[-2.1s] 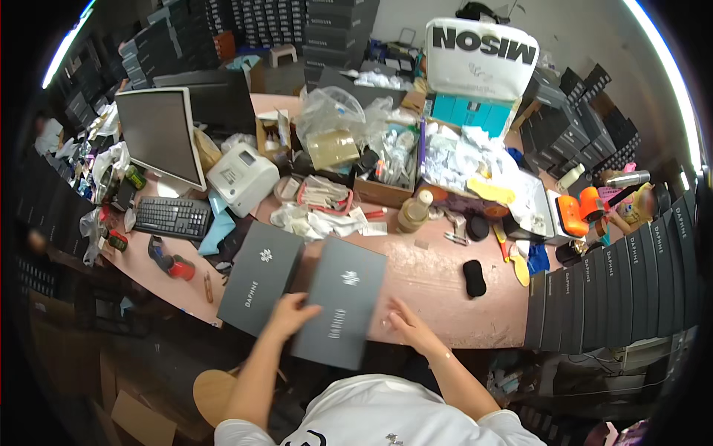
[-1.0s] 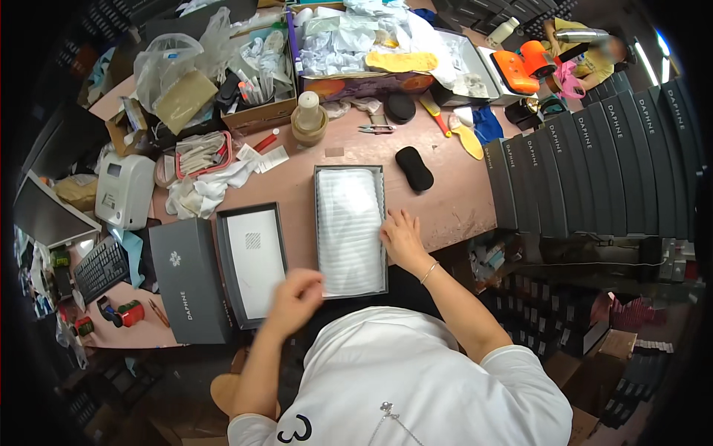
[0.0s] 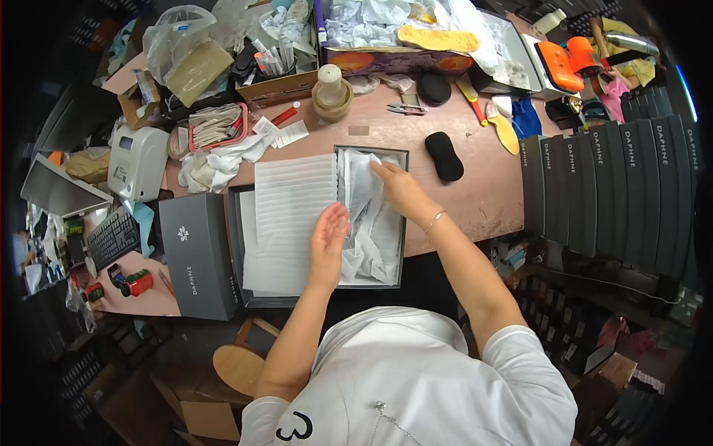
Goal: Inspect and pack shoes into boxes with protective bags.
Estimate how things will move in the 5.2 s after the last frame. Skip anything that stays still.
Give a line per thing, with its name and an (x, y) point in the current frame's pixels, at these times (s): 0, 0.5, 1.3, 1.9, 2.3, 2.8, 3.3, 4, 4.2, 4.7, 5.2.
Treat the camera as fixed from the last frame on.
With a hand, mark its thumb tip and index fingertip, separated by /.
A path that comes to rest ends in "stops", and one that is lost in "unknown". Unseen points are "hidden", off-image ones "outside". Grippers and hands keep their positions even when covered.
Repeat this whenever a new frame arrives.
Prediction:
white paper tag: (350, 226) (327, 260) (314, 267) hidden hidden hidden hidden hidden hidden hidden hidden
small desiccant packet: hidden hidden (320, 234) (354, 227) stops
white protective shoe bag: (365, 217) (365, 217) (358, 213) (403, 217) (349, 225) (332, 250) (304, 239) (293, 254) (314, 279) (212, 195) (254, 188)
black high-heeled shoe: hidden hidden hidden (396, 209) (345, 221) (332, 238) (306, 219) (321, 244) (345, 280) (398, 178) (324, 281)
left hand: (338, 221)/(339, 204) (319, 220)/(336, 216) (318, 241)/(316, 224) (334, 233)/(336, 218) (331, 252)/(327, 225) (307, 257)/(313, 240) (271, 240)/(293, 233) (247, 283)/(272, 252) (254, 267)/(285, 253) (172, 248)/(179, 219) (298, 239)/(341, 247)
right hand: (385, 187)/(371, 162) (364, 208)/(368, 200) (357, 245)/(359, 234) (415, 238)/(425, 194) (353, 265)/(347, 235) (368, 243)/(370, 243) (349, 250)/(347, 229) (372, 246)/(358, 219) (379, 271)/(367, 246) (448, 195)/(447, 181) (343, 214)/(341, 202)

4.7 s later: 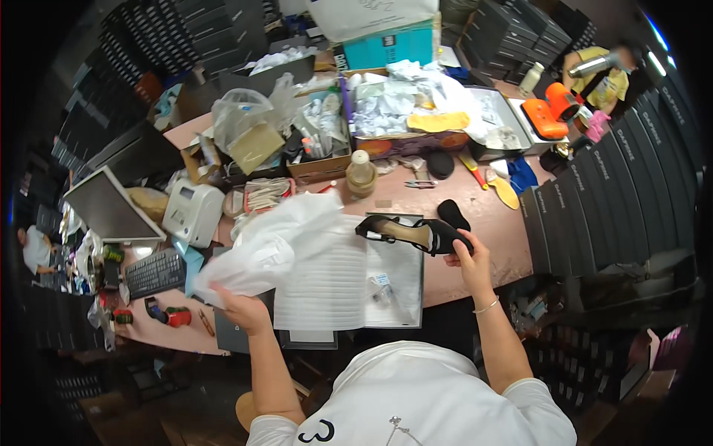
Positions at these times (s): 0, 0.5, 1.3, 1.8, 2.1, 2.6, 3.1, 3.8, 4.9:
white protective shoe bag: (267, 245) (296, 247) stops
black high-heeled shoe: (412, 234) (357, 316) (344, 308) (365, 313) (354, 301) (377, 308) (374, 294) (382, 264) (352, 325)
gold foil snack packet: hidden hidden (460, 246) (460, 246) (460, 246) (460, 246) (458, 246) hidden (394, 183)
crumpled tissue wad: hidden (365, 294) (382, 268) (375, 261) stops
curved translucent plastic shoe insert: hidden hidden (341, 284) (341, 284) (341, 284) (365, 285) (387, 261) stops
white cardboard toe insert: hidden hidden (340, 293) (340, 293) (340, 293) (362, 291) hidden hidden (381, 271)
left hand: (234, 276)/(240, 258) (336, 282)/(370, 292) (316, 291)/(350, 293) (339, 291)/(368, 293) (327, 282)/(361, 285) (344, 284)/(373, 282) (350, 273)/(376, 279) (355, 248)/(389, 250) (311, 278)/(322, 278)
right hand: (452, 242)/(451, 233) (372, 259)/(370, 252) (380, 282)/(376, 271) (364, 294)/(360, 287) (398, 285)/(398, 277) (381, 298)/(382, 295) (452, 259)/(460, 237) (401, 183)/(398, 175) (312, 323)/(327, 314)

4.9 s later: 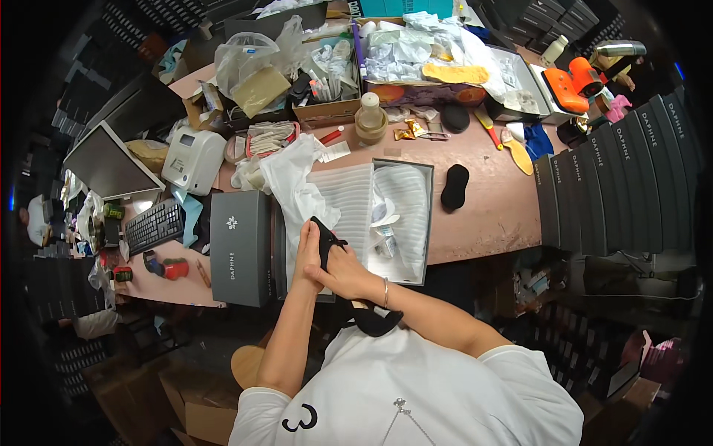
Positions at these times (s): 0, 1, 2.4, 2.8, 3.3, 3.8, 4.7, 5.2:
black high-heeled shoe: (351, 277) (360, 284) (366, 266) (363, 251) (354, 238) (374, 199) (336, 248) (358, 251)
crumpled tissue wad: (380, 211) (380, 211) (380, 211) (380, 211) (380, 211) (381, 213) (382, 216) (360, 239)
curved translucent plastic shoe insert: (389, 209) (389, 209) (389, 209) (389, 209) (416, 155) (369, 211) (337, 237) hidden
white cardboard toe insert: (387, 221) (387, 221) (385, 229) (372, 250) (344, 247) (344, 247) (344, 247) hidden
left hand: (310, 223)/(322, 225) (325, 224)/(336, 224) (330, 255)/(368, 251) (335, 245)/(364, 240) (357, 247)/(367, 248) (348, 211)/(377, 209) (326, 246)/(354, 247) (352, 248)/(382, 253)
right hand: (308, 272)/(325, 264) (340, 259)/(346, 255) (392, 226)/(392, 216) (377, 265)/(379, 260) (418, 167)/(423, 149) (388, 211)/(385, 200) (380, 229)/(379, 210) (366, 243)/(373, 214)

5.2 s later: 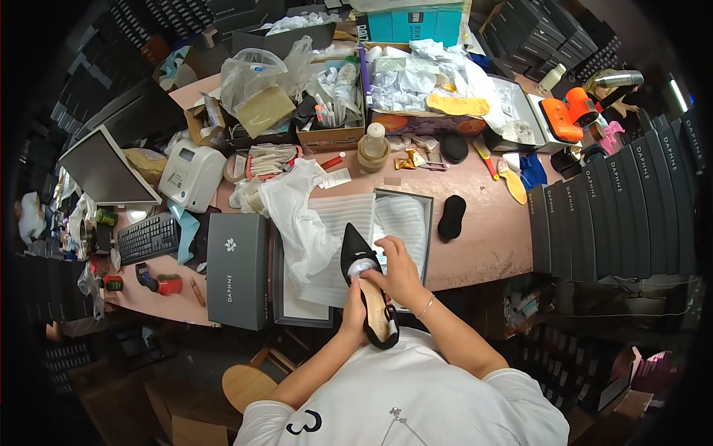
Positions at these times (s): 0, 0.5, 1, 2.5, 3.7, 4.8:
black high-heeled shoe: (368, 285) (319, 241) (319, 263) stops
white protective shoe bag: hidden hidden (403, 236) (337, 272) (401, 257) (411, 246)
black high-heeled shoe: hidden hidden hidden (346, 277) (433, 208) (356, 279)
left hand: (354, 277)/(382, 282) (333, 253)/(318, 237) (450, 316)/(457, 303) (315, 258)/(328, 249) (374, 252)/(373, 254) (332, 276)/(363, 282)
right hand: (367, 273)/(376, 245) (402, 253)/(409, 238) (407, 231)/(408, 207) (378, 287)/(373, 277) (468, 222)/(468, 201) (354, 285)/(356, 236)

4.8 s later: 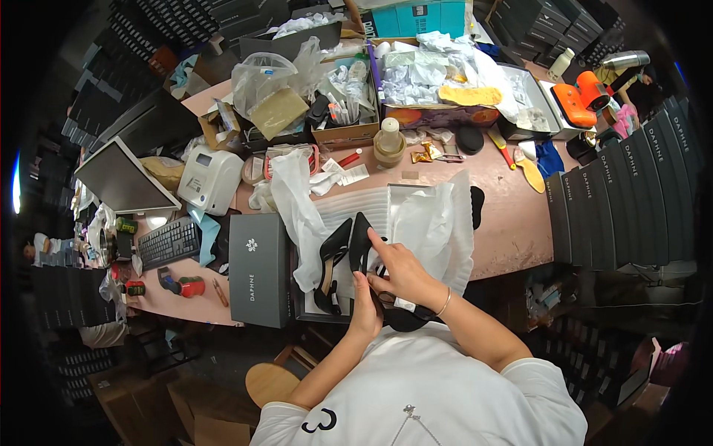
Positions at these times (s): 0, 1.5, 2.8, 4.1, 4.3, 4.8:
black high-heeled shoe: (377, 273) (382, 276) (371, 276) (378, 275) (390, 284) (369, 275)
white cardboard toe insert: hidden (412, 206) (411, 209) hidden hidden (362, 264)
left hand: (353, 272)/(384, 276) (349, 277)/(370, 262) (345, 273)/(375, 264) (359, 265)/(378, 265) (375, 275)/(387, 277) (353, 266)/(372, 267)
right hand: (375, 279)/(375, 230) (349, 274)/(347, 262) (416, 222)/(416, 219) (382, 273)/(378, 259) (376, 260)/(362, 232) (401, 255)/(400, 238)

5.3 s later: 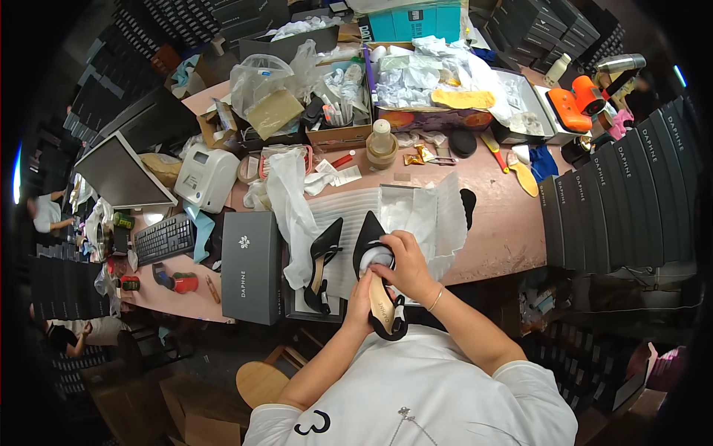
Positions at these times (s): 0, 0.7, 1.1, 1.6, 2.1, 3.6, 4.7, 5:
black high-heeled shoe: (322, 265) (320, 262) (333, 251) (333, 256) (340, 261) (340, 259) (323, 257) (323, 257)
black high-heeled shoe: (379, 275) (391, 258) (388, 254) (380, 251) (392, 253) (387, 215) (417, 253) (380, 266)
black oval sponge: (467, 207) (467, 207) (467, 207) (467, 207) (467, 207) (376, 249) (448, 234) (399, 230)
left hand: (366, 268)/(385, 274) (316, 275)/(309, 264) (333, 277)/(346, 260) (339, 264)/(343, 256) (344, 261)/(347, 260) (350, 273)/(349, 267) (415, 238)/(417, 236) (396, 266)/(394, 247)
right hand: (378, 269)/(386, 235) (402, 259)/(394, 242) (398, 269)/(381, 263) (379, 266)/(377, 267) (401, 248)/(405, 252) (379, 245)/(353, 231) (462, 228)/(454, 211) (435, 234)/(417, 217)

